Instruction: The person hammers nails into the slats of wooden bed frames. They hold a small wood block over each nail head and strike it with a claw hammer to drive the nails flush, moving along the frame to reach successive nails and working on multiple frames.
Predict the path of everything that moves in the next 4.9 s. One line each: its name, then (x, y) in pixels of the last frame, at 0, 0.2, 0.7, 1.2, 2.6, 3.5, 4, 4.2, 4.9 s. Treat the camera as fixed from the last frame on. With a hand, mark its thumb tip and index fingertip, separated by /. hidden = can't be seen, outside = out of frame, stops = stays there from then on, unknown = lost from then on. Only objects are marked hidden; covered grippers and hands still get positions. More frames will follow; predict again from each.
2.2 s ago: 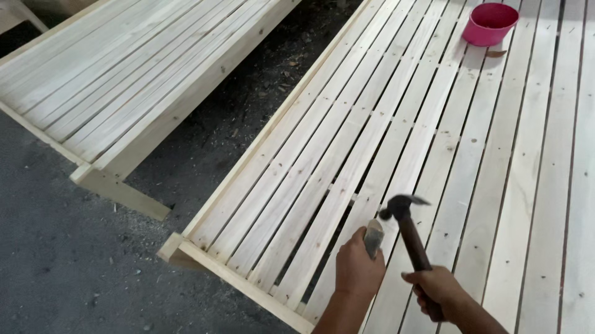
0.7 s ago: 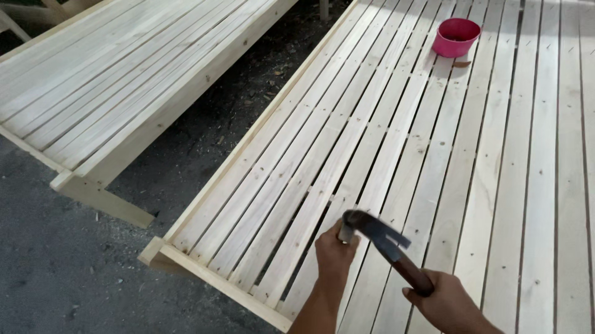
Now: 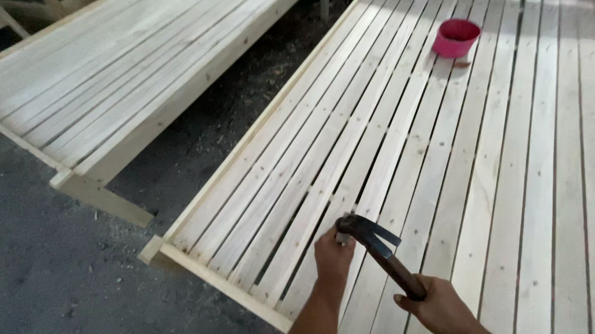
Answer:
claw hammer with dark wooden handle: (383, 256) (411, 232) (390, 248) (390, 273) (428, 253) (388, 263) (391, 243) (389, 263) (394, 256)
small tapered wood block: (342, 238) (346, 229) (344, 233) (345, 229) (361, 229) (349, 221) (350, 228) (352, 223) (354, 232)
left hand: (352, 238)/(349, 229) (354, 240)/(341, 222) (351, 240)/(342, 226) (347, 236)/(346, 234) (364, 243)/(355, 229) (353, 233)/(350, 231) (351, 237)/(348, 228) (352, 235)/(353, 223) (357, 242)/(355, 228)
right hand: (399, 297)/(414, 308) (397, 272)/(417, 285) (400, 285)/(412, 292) (404, 307)/(417, 311) (413, 282)/(423, 276) (402, 301)/(414, 309) (398, 280)/(412, 287) (399, 293)/(410, 297) (401, 294)/(412, 295)

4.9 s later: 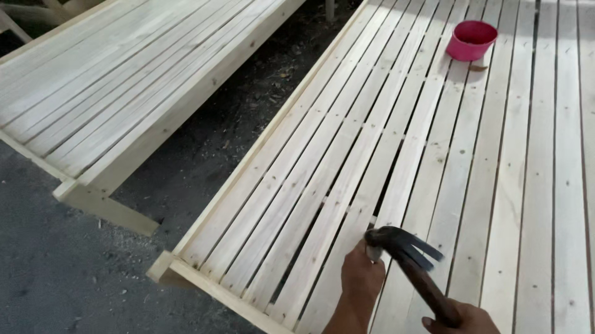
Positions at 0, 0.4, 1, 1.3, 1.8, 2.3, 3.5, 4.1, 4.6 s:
claw hammer with dark wooden handle: (415, 273) (415, 226) (390, 223) (401, 203) (397, 190) (385, 203) (382, 227) (387, 227) (382, 229)
small tapered wood block: (374, 249) (374, 245) (368, 250) (367, 248) (365, 247) (366, 247) (361, 241) stops
left hand: (377, 261)/(375, 244) (375, 260)/(368, 242) (371, 261)/(365, 248) (369, 259)/(365, 248) (367, 259)/(364, 248) (368, 260)/(365, 246) (362, 256)/(357, 241) (371, 251)/(357, 242) (372, 252)/(357, 238)
right hand: (425, 315)/(436, 315) (420, 264)/(433, 269) (399, 254)/(410, 255) (392, 230)/(403, 226) (391, 227)/(401, 231) (387, 233)/(395, 230) (394, 258)/(405, 260) (391, 257)/(402, 261) (384, 251)/(395, 251)

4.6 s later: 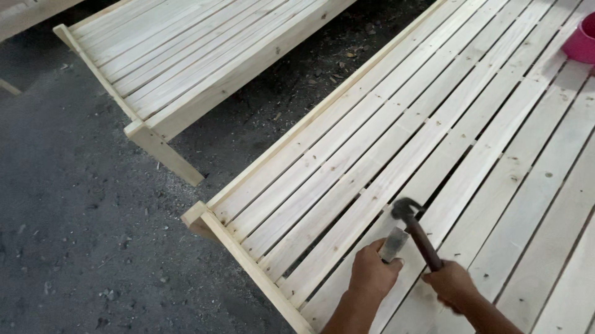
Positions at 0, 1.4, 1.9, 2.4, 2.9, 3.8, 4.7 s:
claw hammer with dark wooden handle: (421, 239) (445, 330) (433, 328) outside outside outside (462, 324)
small tapered wood block: (392, 244) (400, 248) (393, 269) (394, 266) (397, 271) (383, 307) (419, 325)
left hand: (403, 261)/(390, 242) (418, 228)/(412, 238) (407, 262)/(398, 270) (413, 256)/(398, 260) (412, 259)/(397, 268) (375, 321)/(379, 309) (432, 321)/(422, 333)
right hand: (417, 264)/(429, 267) outside outside outside outside outside outside

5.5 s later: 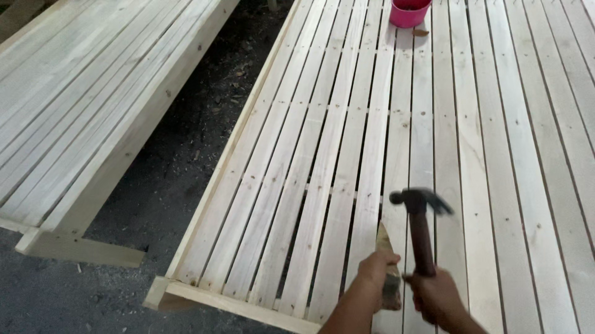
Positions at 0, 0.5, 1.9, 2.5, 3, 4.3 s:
claw hammer with dark wooden handle: (419, 232) (413, 253) (429, 277) (432, 203) (394, 210) (427, 184)
small tapered wood block: (388, 267) (378, 237) (380, 236) (392, 241) stops
left hand: (396, 258)/(393, 269) (396, 246)/(372, 233) (394, 257)/(373, 217) (402, 260)/(384, 220) (400, 258)/(385, 223) (401, 258)/(390, 224)
right hand: (409, 277)/(416, 284) (406, 294)/(417, 297) (431, 311)/(438, 298) (425, 242)/(436, 250) (402, 242)/(404, 246) (413, 225)/(418, 227)

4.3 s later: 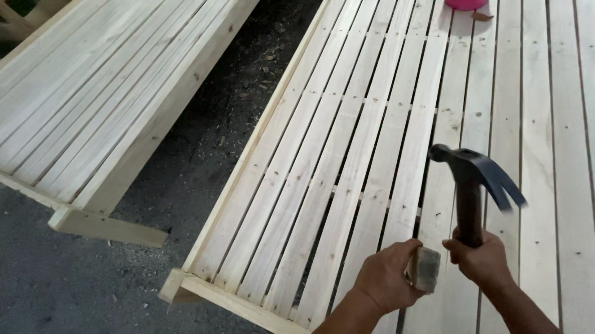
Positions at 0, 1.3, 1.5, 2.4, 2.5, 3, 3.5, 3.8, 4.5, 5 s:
claw hammer with dark wooden handle: (469, 199) (443, 225) (470, 206) (483, 274) (484, 273) (490, 270) (502, 283) (500, 281) (523, 264) (504, 292)
small tapered wood block: (424, 269) (424, 267) (424, 267) (416, 294) (422, 295) (419, 283) (445, 304) (431, 295) (457, 265) (462, 261)
left hand: (431, 289)/(421, 246) (403, 242)/(403, 238) (397, 244)/(396, 242) (417, 280)/(421, 278) (427, 289)/(425, 279) (423, 262)/(418, 278) (455, 285)/(457, 299) (439, 276)/(444, 297) (442, 242)/(458, 253) (455, 238)/(469, 242)
right hand: (446, 245)/(453, 247) (443, 262)/(456, 261) (454, 246)/(468, 247) (467, 309)/(480, 313) (469, 310)/(481, 312) (485, 316)/(498, 316) (479, 319)/(489, 327) (484, 324)/(502, 332) (505, 311)/(521, 324) outside/(537, 331)

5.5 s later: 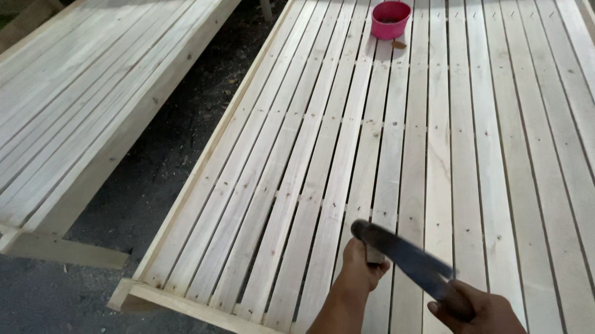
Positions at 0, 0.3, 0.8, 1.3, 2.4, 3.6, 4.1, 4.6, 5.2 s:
claw hammer with dark wooden handle: (415, 269) (415, 268) (432, 243) (420, 221) (419, 257) (408, 224) (416, 205) (409, 220) (413, 248)
small tapered wood block: (375, 253) (375, 253) (380, 249) (380, 249) (368, 275) (372, 264) (373, 264) (371, 266) (367, 269)
left hand: (362, 238)/(375, 239) (365, 236)/(375, 246) (365, 264)/(366, 261) (356, 297)/(345, 277) (381, 297)/(372, 277) (382, 276)/(373, 238) (382, 275)/(375, 241) (380, 276)/(372, 242) (380, 286)/(373, 250)
right hand: (434, 303)/(443, 295) (434, 305)/(445, 305) (432, 283)/(450, 290) (416, 259)/(425, 259) (409, 289)/(425, 288) (404, 262)/(413, 263) (403, 246)/(409, 247) (405, 258)/(412, 259) (403, 285)/(412, 287)

